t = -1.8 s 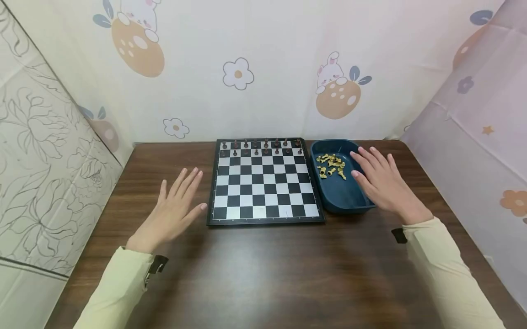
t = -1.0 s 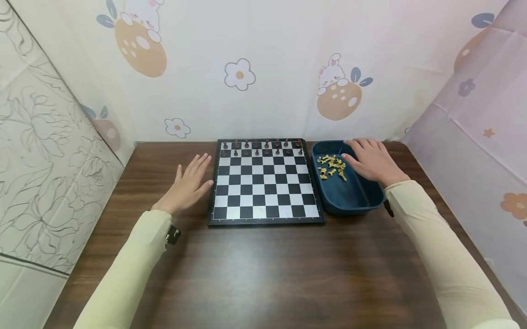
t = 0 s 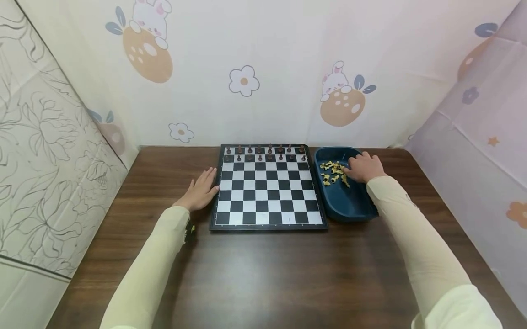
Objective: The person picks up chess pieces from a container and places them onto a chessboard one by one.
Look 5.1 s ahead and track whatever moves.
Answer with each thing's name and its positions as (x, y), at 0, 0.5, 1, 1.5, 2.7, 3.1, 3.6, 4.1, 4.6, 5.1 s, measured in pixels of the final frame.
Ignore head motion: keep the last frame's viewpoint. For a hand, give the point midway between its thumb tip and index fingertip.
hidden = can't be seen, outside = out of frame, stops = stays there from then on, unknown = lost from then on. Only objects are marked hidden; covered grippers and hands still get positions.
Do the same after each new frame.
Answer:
gold chess king: (345, 181) (345, 181) (345, 181) (347, 179) hidden hidden hidden (314, 178) (299, 189) (284, 202)
right hand: (357, 169) (359, 175) (356, 174) (358, 172) (359, 172) (350, 171) (340, 172) (327, 175) (310, 186) (294, 199)

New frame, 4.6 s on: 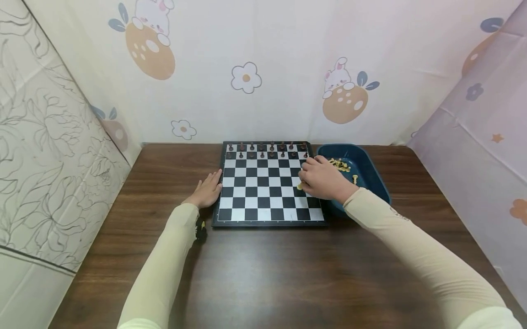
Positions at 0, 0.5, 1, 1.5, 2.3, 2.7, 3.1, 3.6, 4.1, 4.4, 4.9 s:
gold chess king: (301, 186) (285, 199) (279, 209) stops
right hand: (311, 183) (295, 196) (287, 206) (285, 210) (316, 183) (336, 173) (350, 172) (356, 171) (362, 180) stops

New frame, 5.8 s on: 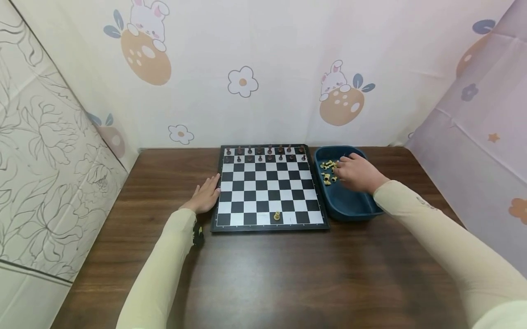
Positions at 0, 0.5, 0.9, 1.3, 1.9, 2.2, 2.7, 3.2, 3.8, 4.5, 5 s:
gold chess bishop: hidden hidden hidden (307, 197) (294, 211) (292, 214) stops
right hand: (348, 178) (335, 182) (323, 191) (312, 200) (299, 215) (296, 216) (297, 217) (300, 214) (313, 200) (330, 182) (340, 175)

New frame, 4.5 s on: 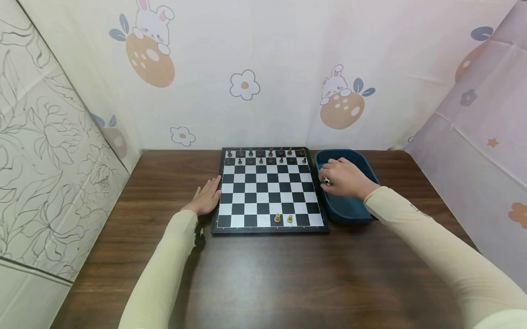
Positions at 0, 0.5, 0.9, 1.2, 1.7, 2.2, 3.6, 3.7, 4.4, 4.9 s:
gold chess queen: hidden hidden hidden hidden hidden hidden (330, 178) (328, 179) (297, 189) (277, 199)
right hand: (330, 185) (340, 178) (346, 177) (346, 178) (346, 179) (348, 180) (341, 176) (339, 177) (305, 186) (285, 197)

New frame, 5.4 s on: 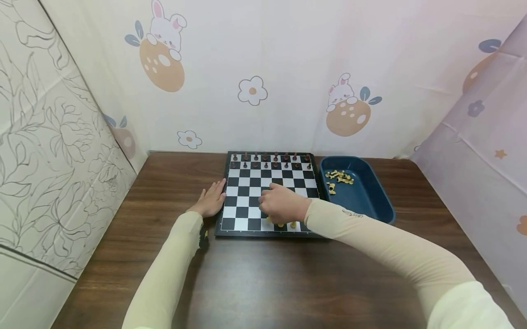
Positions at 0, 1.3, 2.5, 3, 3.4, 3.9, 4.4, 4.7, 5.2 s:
right hand: (274, 215) (286, 206) (349, 176) (356, 176) (360, 177) (360, 179) stops

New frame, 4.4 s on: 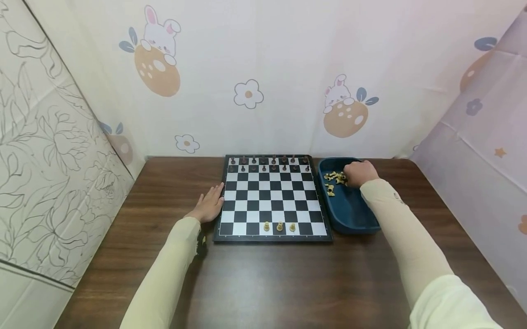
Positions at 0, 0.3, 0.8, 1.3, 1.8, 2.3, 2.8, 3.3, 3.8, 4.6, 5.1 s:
gold chess rook: hidden hidden (350, 184) (342, 189) (334, 192) (323, 209) (319, 224) stops
right hand: (359, 183) (361, 184) (360, 183) (353, 188) (345, 193) (334, 210) (326, 223) (326, 225) (342, 194) (359, 178) (355, 183)

